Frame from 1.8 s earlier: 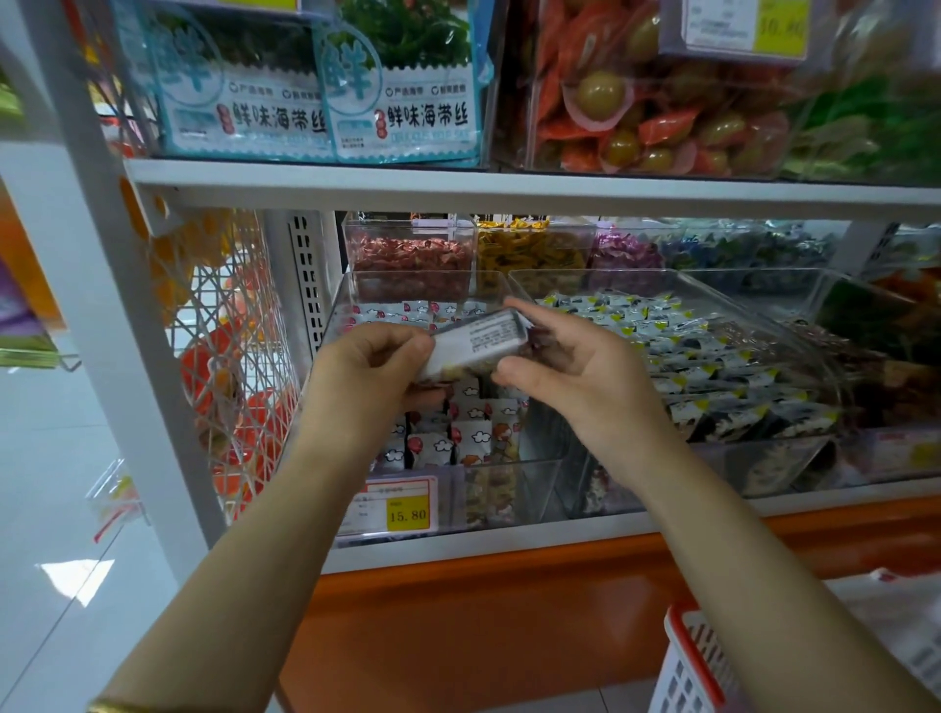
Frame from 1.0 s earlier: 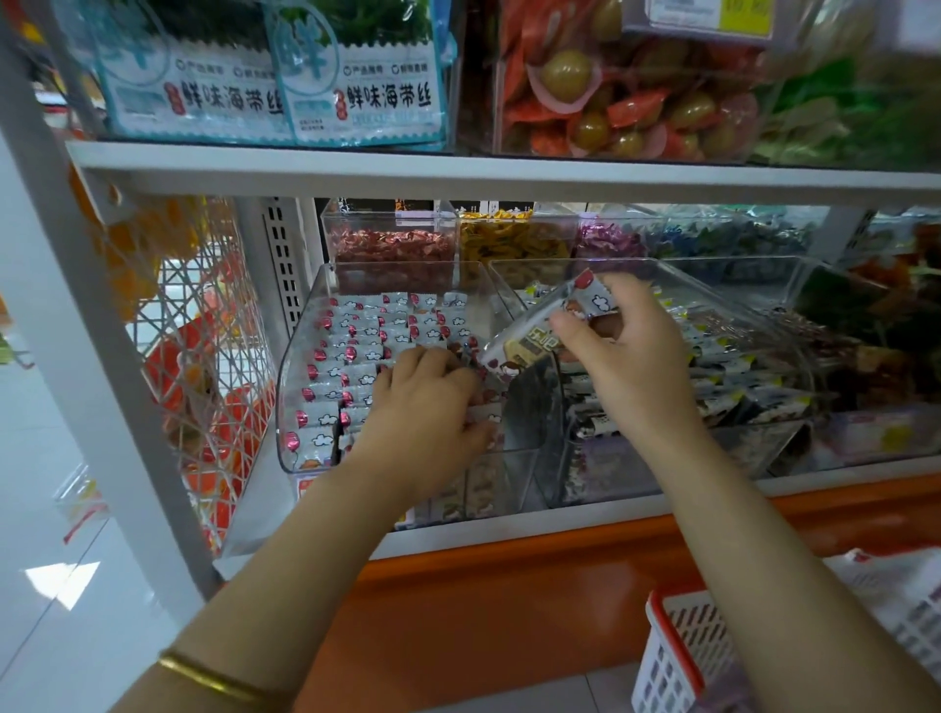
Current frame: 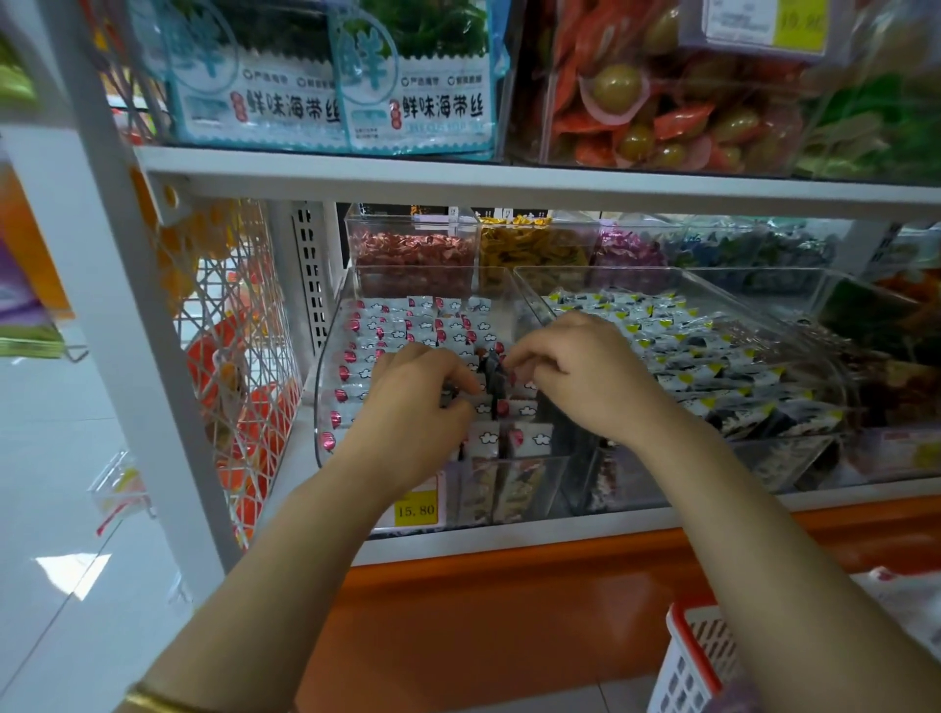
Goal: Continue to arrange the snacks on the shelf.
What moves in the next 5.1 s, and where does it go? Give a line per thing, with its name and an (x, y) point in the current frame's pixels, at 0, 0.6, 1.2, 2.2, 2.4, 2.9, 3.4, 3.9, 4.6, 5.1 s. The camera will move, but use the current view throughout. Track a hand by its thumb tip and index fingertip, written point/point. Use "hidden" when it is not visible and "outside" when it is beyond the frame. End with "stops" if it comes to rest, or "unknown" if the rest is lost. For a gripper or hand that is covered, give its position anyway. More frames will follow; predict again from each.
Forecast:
small white cartoon snack packet: hidden (505, 368) (507, 339) (491, 341) (489, 342) (492, 368) (488, 395) (482, 390) (537, 335) (555, 336)
left hand: (461, 392)/(477, 383) (468, 391)/(489, 356) (428, 327)/(451, 341) (418, 353)/(406, 349) (432, 370)/(416, 354) (455, 370)/(459, 335) (462, 366)/(441, 397) (447, 379)/(448, 364) (473, 323)/(474, 308) (528, 425)/(517, 421)
right hand: (525, 353)/(494, 350) (513, 356)/(510, 356) (577, 312)/(571, 317) (570, 319)/(554, 322) (548, 337)/(546, 326) (527, 337)/(519, 336) (517, 341)/(510, 352) (520, 347)/(510, 367) (572, 317)/(569, 288) (544, 325)/(564, 289)

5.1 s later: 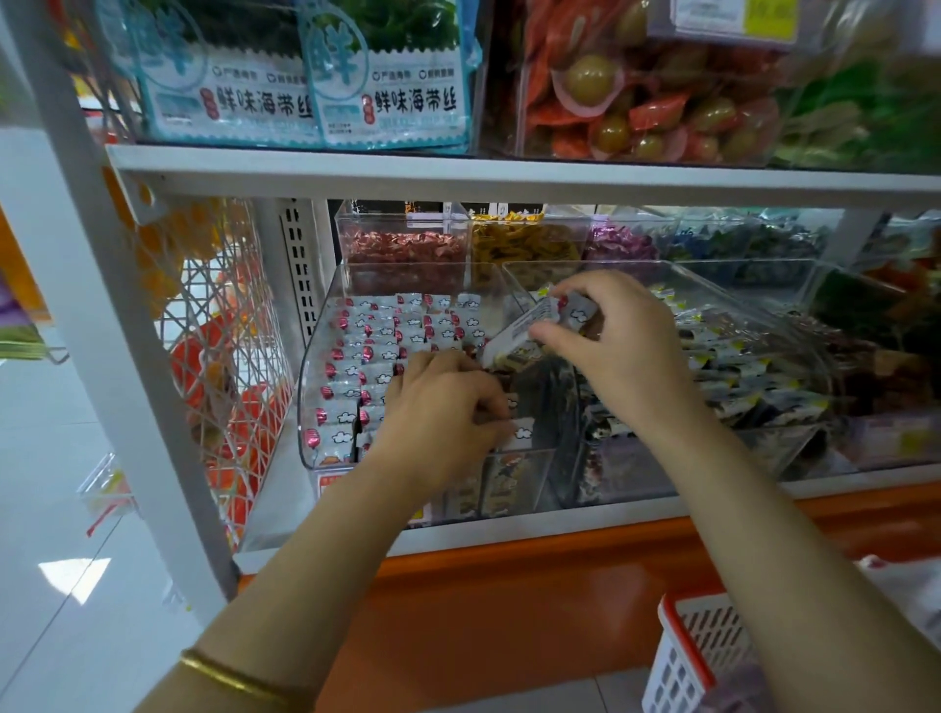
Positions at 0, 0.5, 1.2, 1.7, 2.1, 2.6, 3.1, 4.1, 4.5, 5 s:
small white cartoon snack packet: (535, 329) (498, 383) stops
small white cartoon snack packet: hidden hidden (495, 357) (480, 334) (476, 321) (470, 326) (473, 335) (470, 384) (475, 377) (486, 345)
left hand: (513, 419)/(503, 415) (491, 426)/(485, 426) (462, 377)/(466, 388) (432, 356)/(447, 359) (407, 325)/(424, 330) (400, 326)/(413, 341) (429, 338)/(418, 332) (433, 361)/(429, 395) (436, 370)/(446, 346) (428, 322)/(446, 339)
right hand: (527, 319)/(547, 283) (487, 377)/(482, 375) (501, 330)/(484, 317) (503, 300)/(505, 299) (545, 307)/(544, 316) (530, 342)/(544, 331) (531, 336)/(537, 319) (506, 330)/(500, 353) (513, 341)/(506, 366) (518, 343)/(515, 305)

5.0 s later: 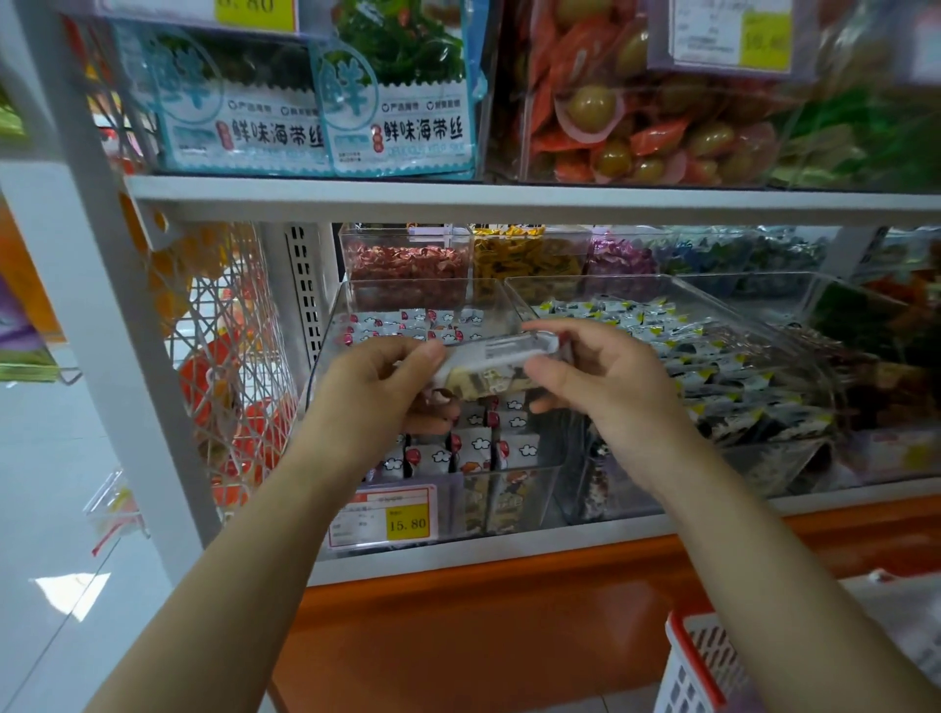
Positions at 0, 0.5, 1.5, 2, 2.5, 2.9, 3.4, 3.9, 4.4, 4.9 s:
small white cartoon snack packet: (493, 366) (551, 328) (505, 383) stops
small white cartoon snack packet: hidden hidden (500, 362) (494, 333) (478, 353) (478, 349) (492, 363) (489, 380) (487, 401) (480, 408)
left hand: (434, 342)/(452, 359) (514, 405)/(506, 369) (477, 409)/(466, 372) (448, 371)/(442, 329) (402, 346)/(423, 368) (405, 350)/(417, 343) (435, 372)/(454, 368) (453, 369)/(464, 347) (466, 385)/(454, 392) (450, 384)/(454, 413)
right hand: (524, 363)/(520, 324) (556, 317)/(565, 282) (503, 333)/(484, 332) (510, 292)/(512, 293) (545, 342)/(536, 350) (542, 365)/(548, 346) (564, 346)/(554, 335) (523, 362)/(510, 359) (516, 358)/(507, 375) (513, 357)/(497, 366)

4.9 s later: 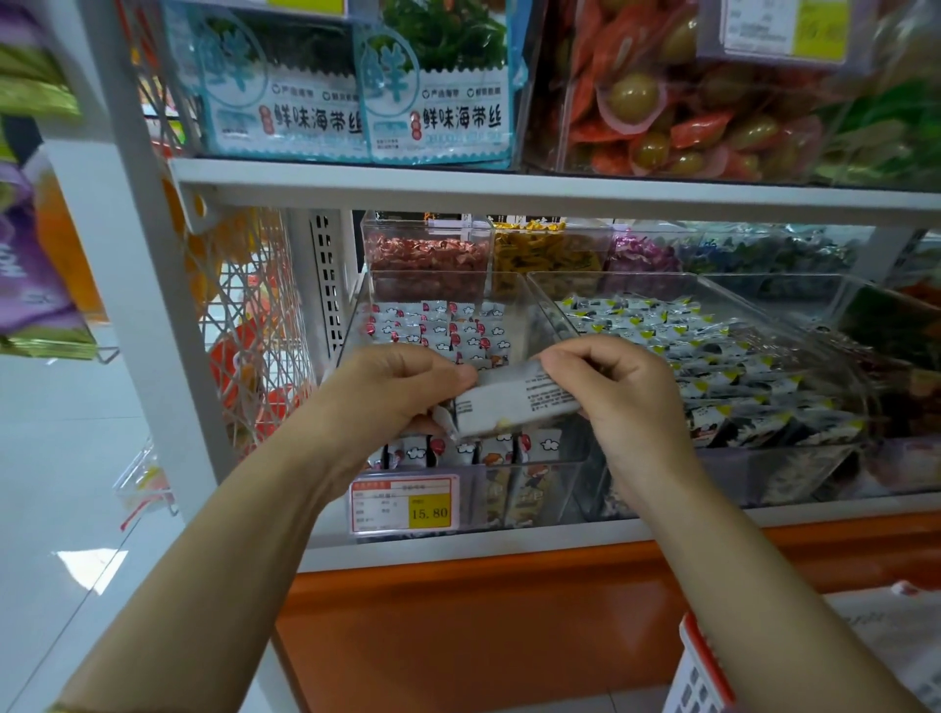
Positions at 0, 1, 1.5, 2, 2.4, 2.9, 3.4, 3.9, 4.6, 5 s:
small white cartoon snack packet: (507, 400) (512, 383) (576, 321) (531, 338) (512, 360) hidden hidden hidden hidden hidden
small white cartoon snack packet: hidden hidden hidden hidden hidden hidden (537, 299) (522, 352) (503, 345) (517, 356)
left hand: (478, 374)/(481, 404) (450, 359)/(468, 373) (467, 329)/(480, 305) (524, 405)/(527, 377) (514, 417)/(524, 377) (493, 392)/(498, 366) (457, 350)/(465, 329) (443, 336)/(457, 361) (424, 349)/(405, 320) (445, 361)/(444, 347)
right hand: (540, 350)/(526, 358) (562, 351)/(545, 365) (598, 319)/(598, 306) (514, 347)/(518, 313) (522, 353)/(504, 351) (497, 331)/(496, 337) (576, 264)/(580, 277) (595, 339)/(588, 349) (583, 359)/(583, 343) (595, 343)/(582, 329)

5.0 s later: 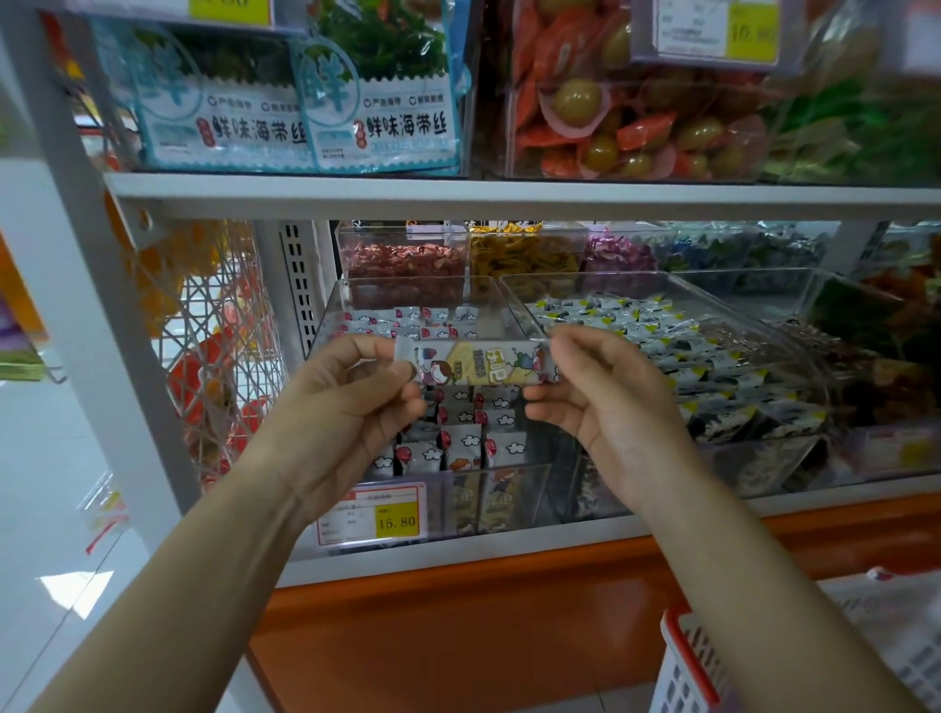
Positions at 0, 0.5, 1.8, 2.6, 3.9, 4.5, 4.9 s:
small white cartoon snack packet: (478, 362) (482, 372) (477, 414) (482, 410) (496, 326) (479, 355) hidden
left hand: (407, 369)/(403, 355) (431, 380)/(420, 360) (434, 389)/(446, 405) (438, 398)/(455, 370) (495, 402)/(501, 371) (483, 410)/(490, 373) (487, 367)/(483, 377)
right hand: (553, 346)/(543, 332) (523, 361)/(534, 354) (502, 374)/(497, 389) (520, 391)/(502, 402) (489, 299)/(500, 288) (484, 355)/(473, 337) (498, 360)/(489, 349)

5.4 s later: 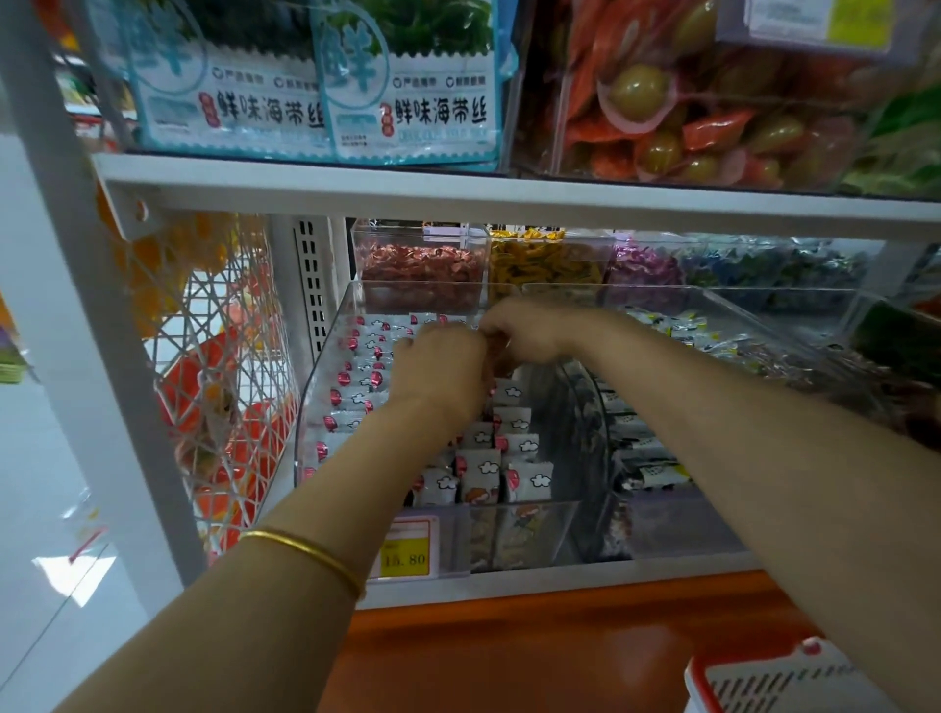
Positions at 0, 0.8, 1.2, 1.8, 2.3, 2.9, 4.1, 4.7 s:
small white cartoon snack packet: hidden hidden (481, 341) (521, 300) (495, 377) (504, 375) (524, 410) (494, 448)
left hand: (480, 360)/(476, 362) (455, 388)/(458, 387) (449, 387)/(457, 381) (441, 356)/(424, 315) (407, 367)/(424, 366) (418, 384)/(416, 397) (478, 444)/(491, 367) (440, 414)/(448, 429)
right hand: (493, 360)/(490, 357) (501, 344)/(483, 349) (478, 334)/(477, 333) (577, 278)/(573, 283) (569, 413)/(558, 384) (579, 396)/(588, 389) (546, 429)/(543, 371) (539, 443)/(515, 415)

